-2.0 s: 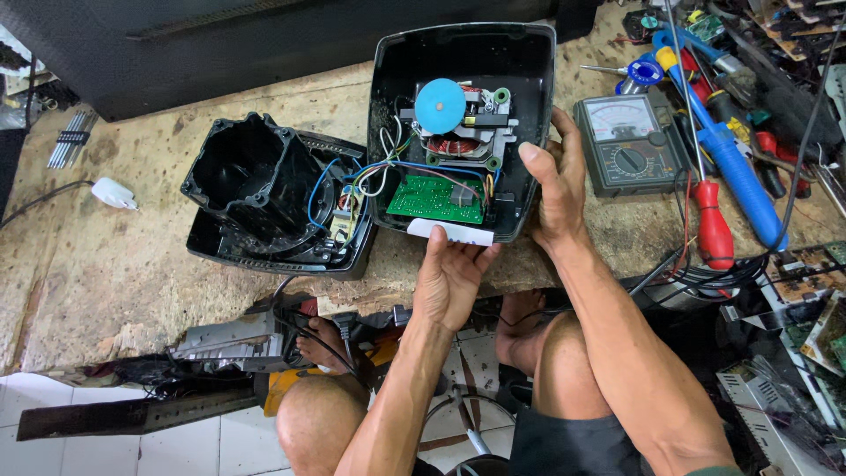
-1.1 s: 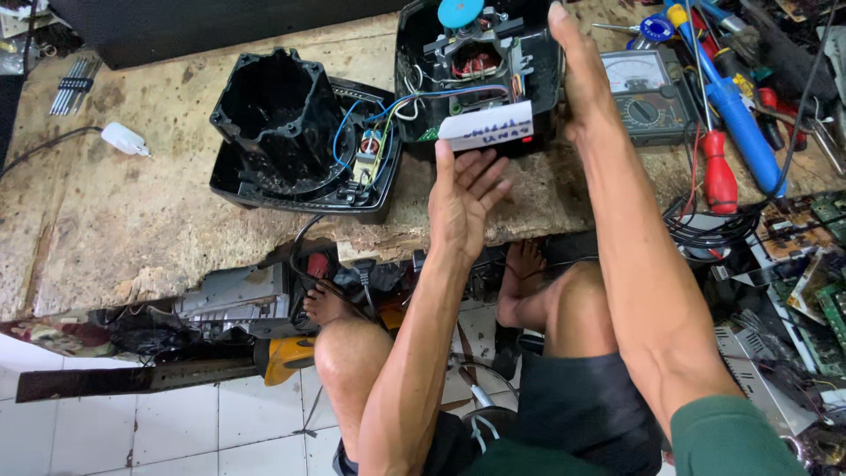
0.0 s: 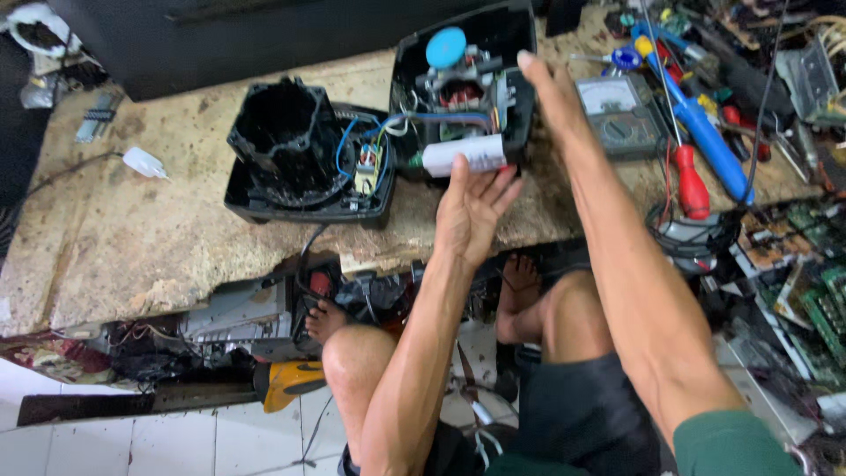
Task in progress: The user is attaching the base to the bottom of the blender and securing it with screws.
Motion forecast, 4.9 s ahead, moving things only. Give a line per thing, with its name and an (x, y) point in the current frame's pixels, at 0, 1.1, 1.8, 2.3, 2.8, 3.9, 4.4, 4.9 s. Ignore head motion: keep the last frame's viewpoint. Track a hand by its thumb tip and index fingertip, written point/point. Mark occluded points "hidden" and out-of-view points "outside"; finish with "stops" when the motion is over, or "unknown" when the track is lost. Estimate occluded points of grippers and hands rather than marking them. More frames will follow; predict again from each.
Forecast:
black blender motor housing: (463, 95) (485, 110) stops
left hand: (457, 157)/(491, 159) (467, 184)/(484, 184) (465, 190)/(483, 185) (464, 190)/(481, 186) (466, 194)/(481, 189) (469, 193)/(479, 193) (472, 197)/(478, 197) (473, 196)/(477, 200)
right hand: (513, 56)/(536, 62) (539, 105)/(557, 93) (543, 112)/(560, 100) (543, 115)/(560, 103) (544, 114)/(561, 101) stops

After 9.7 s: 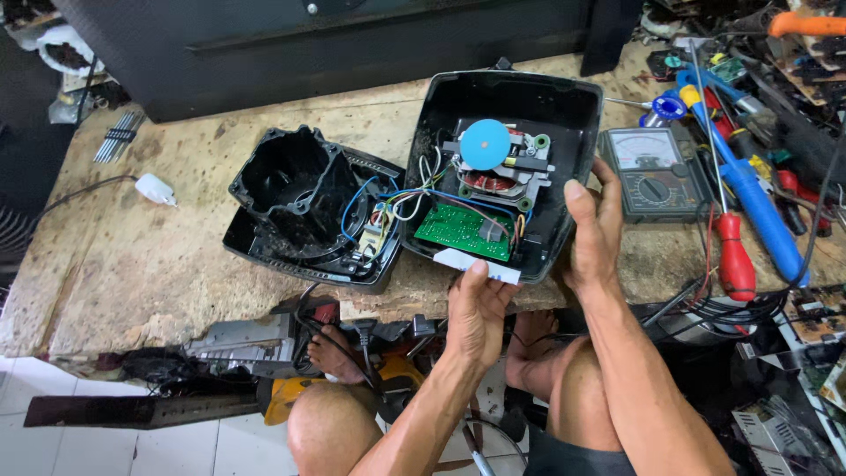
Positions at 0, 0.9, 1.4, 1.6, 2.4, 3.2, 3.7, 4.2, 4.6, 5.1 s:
black blender motor housing: (501, 176) (497, 178) (494, 180) (486, 176) (472, 181) (483, 176) (488, 177) (487, 178) (493, 178) (495, 176)
right hand: (574, 182)/(590, 160) (573, 182)/(589, 158) (571, 188)/(585, 163) (561, 177)/(565, 161) (529, 180)/(530, 175) (546, 180)/(550, 164) (550, 182)/(559, 160) (555, 188)/(566, 164) (562, 188)/(574, 165) (564, 186)/(574, 164)

